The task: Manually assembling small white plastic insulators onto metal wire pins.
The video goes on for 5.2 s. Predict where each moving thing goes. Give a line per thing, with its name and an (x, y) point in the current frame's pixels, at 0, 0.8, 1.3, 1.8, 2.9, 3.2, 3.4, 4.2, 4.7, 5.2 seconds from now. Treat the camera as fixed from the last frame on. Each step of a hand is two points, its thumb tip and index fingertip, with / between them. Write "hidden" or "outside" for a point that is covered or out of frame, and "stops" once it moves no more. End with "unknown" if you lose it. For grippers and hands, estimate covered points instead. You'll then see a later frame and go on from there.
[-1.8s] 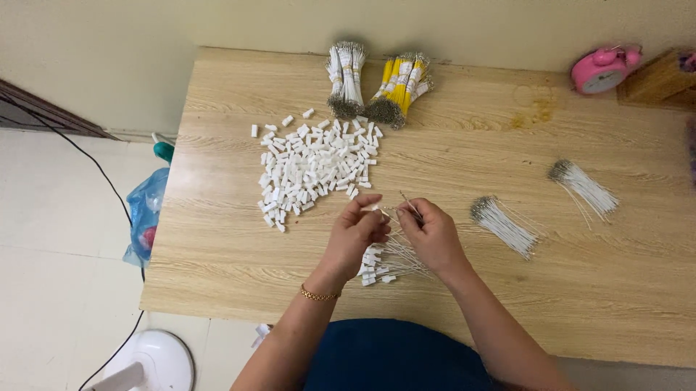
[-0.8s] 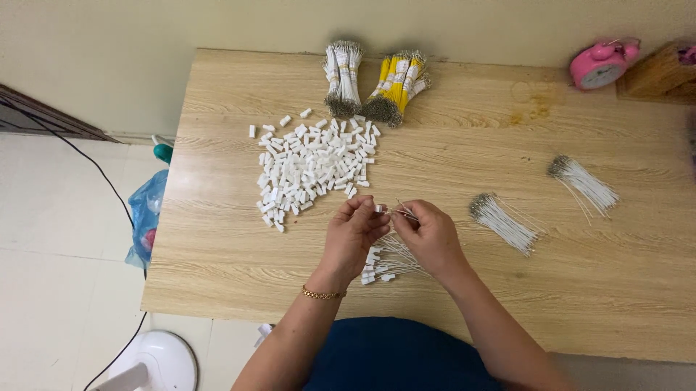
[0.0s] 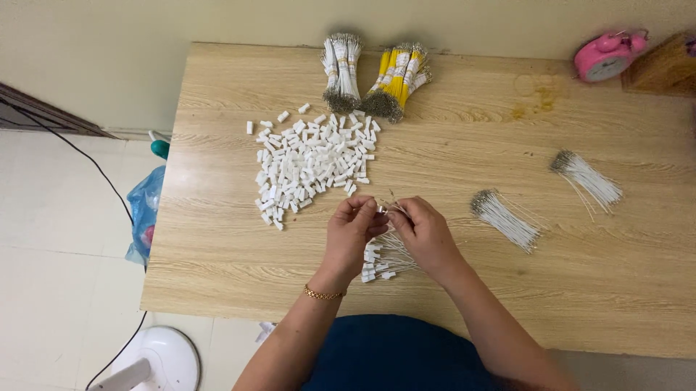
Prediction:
small bunch of white wires with metal pins: (401, 210) (394, 234) (406, 209) (403, 218) (401, 219) (401, 219) (403, 219) (402, 220) (401, 216) (395, 222)
white plastic insulator: hidden hidden (356, 193) (378, 212) (377, 210) (377, 211) (379, 210) (379, 212) (378, 212) (379, 218)
left hand: (370, 203)/(373, 205) (361, 201)/(355, 193) (362, 196)/(358, 188) (370, 208)/(374, 199) (365, 204)/(370, 202) (366, 205)/(371, 206) (366, 205)/(373, 209) (367, 207)/(374, 209) (365, 207)/(368, 208) (369, 213)/(372, 216)
right hand: (391, 215)/(396, 209) (388, 238)/(390, 236) (399, 210)/(401, 210) (389, 221)/(390, 215) (390, 223)/(396, 220) (392, 222)/(393, 215) (392, 220)/(394, 215) (392, 222)/(396, 218) (392, 218)/(397, 214) (388, 222)/(391, 219)

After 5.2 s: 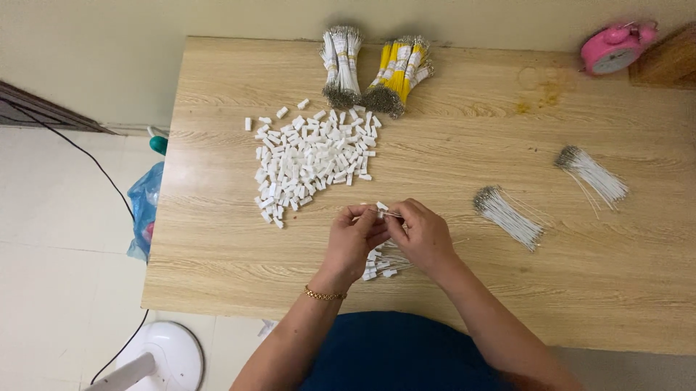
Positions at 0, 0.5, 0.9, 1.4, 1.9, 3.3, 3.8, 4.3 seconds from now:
small bunch of white wires with metal pins: (396, 217) (398, 223) (411, 216) (408, 213) (404, 225) (391, 220) (395, 227) (402, 219)
left hand: (370, 208)/(373, 211) (360, 185)/(351, 178) (360, 188)/(364, 181) (363, 204)/(365, 196) (357, 206)/(359, 199) (370, 207)/(370, 202) (354, 186)/(341, 182) (345, 194)/(342, 189)
right hand: (389, 218)/(392, 215) (398, 230)/(394, 225) (403, 218)/(403, 212) (391, 215)/(392, 209) (387, 225)/(390, 220) (382, 217)/(390, 219) (396, 229)/(390, 222) (389, 221)/(392, 219)

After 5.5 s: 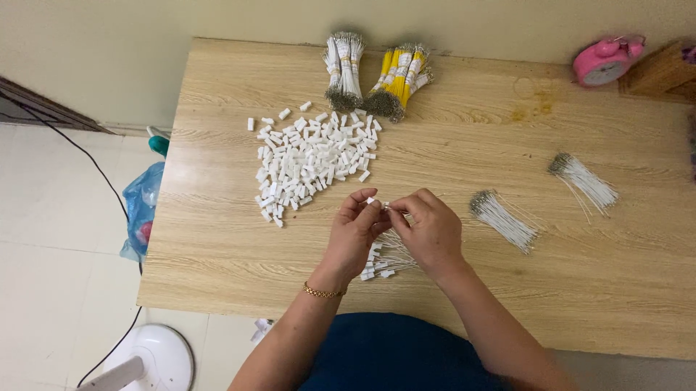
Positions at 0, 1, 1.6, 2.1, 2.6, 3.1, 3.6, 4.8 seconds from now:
small bunch of white wires with metal pins: hidden hidden hidden (512, 203) (498, 194) (420, 214) (420, 214) (407, 212)
white plastic insulator: hidden hidden hidden (353, 189) (376, 209) (394, 215) (392, 215) (387, 210)
left hand: (374, 204)/(374, 194) (386, 207)/(379, 199) (365, 181)/(362, 177) (353, 192)/(352, 185) (371, 214)/(374, 206) (390, 212)/(394, 210) (385, 209)/(389, 211) (374, 206)/(379, 206)
right hand: (392, 211)/(396, 208) (386, 222)/(390, 222) (488, 211)/(501, 199) (509, 206)/(515, 206) (484, 192)/(491, 189) (407, 218)/(412, 215) (403, 218)/(403, 215) (395, 217)/(399, 215)

